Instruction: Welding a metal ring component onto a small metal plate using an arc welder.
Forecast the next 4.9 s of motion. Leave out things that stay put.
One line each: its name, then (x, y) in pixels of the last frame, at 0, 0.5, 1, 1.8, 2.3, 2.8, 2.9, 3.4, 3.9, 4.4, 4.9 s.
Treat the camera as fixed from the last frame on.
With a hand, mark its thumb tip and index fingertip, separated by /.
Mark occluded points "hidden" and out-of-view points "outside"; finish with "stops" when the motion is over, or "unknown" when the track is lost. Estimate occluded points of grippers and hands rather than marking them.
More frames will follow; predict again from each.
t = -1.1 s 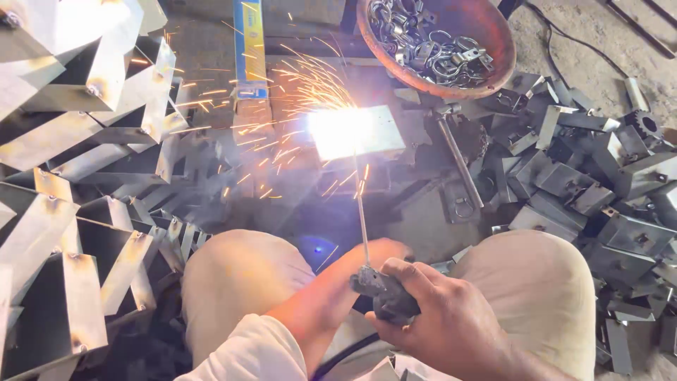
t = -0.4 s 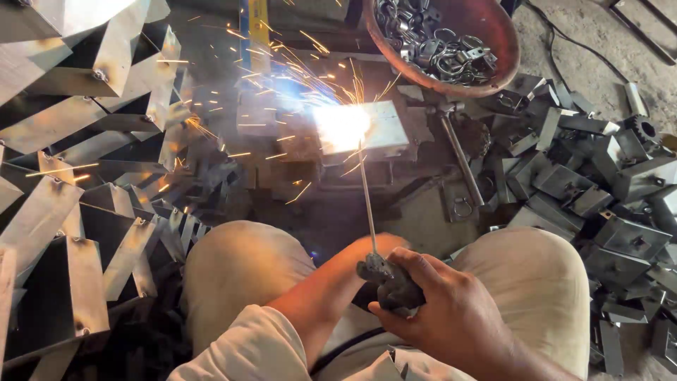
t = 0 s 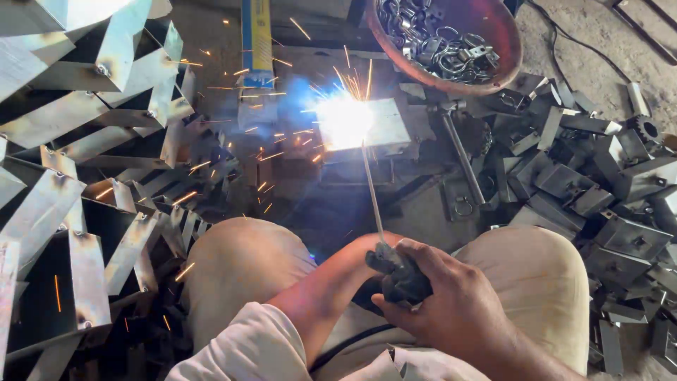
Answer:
electrode holder with welding rod: (400, 276) (624, 262) (584, 338) (599, 378) (599, 378) hidden hidden hidden hidden hidden hidden
rectangular metal tray: (364, 127) (364, 127) (363, 141) (548, 148) (580, 164) stops
rectangular metal tray: hidden hidden hidden hidden hidden outside outside outside (403, 172) (395, 168) (426, 207)
left hand: (409, 278)/(409, 255) (406, 272)/(404, 238) (328, 177)/(325, 98) (590, 153)/(623, 99) (344, 220)/(344, 187) (291, 230)/(265, 189) (178, 150)/(141, 118) outside (376, 207)/(373, 200) (433, 186)/(422, 176) (446, 113)/(445, 103)
right hand: (384, 303)/(406, 245) (618, 245)/(626, 221) (573, 358)/(551, 345) outside (664, 303)/(644, 313) (469, 160)/(471, 179) (447, 153)/(451, 168) (436, 165)/(441, 160) (440, 164)/(440, 163) (405, 214)/(402, 188) (422, 209)/(419, 198)

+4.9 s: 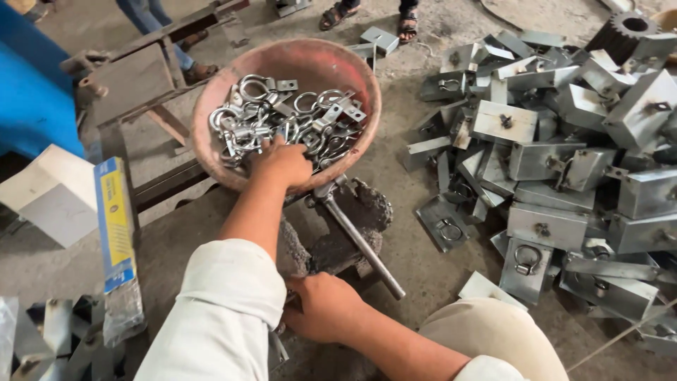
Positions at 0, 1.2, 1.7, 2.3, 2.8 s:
rectangular metal tray: (279, 323) outside stops
metal ring with bracket: (270, 148) (210, 304) (212, 299) (223, 285) (240, 278)
metal-handled hammer: (355, 235) (327, 216) (318, 222) (286, 277) (302, 292)
left hand: (303, 163)/(303, 149) (199, 281)/(199, 275) (197, 274)/(199, 267) (209, 265)/(213, 259) (231, 264)/(218, 257)
right hand: (285, 319)/(291, 296) (348, 244)/(357, 215) (352, 310)/(364, 279) (332, 345)/(343, 318) (364, 326)/(366, 325)

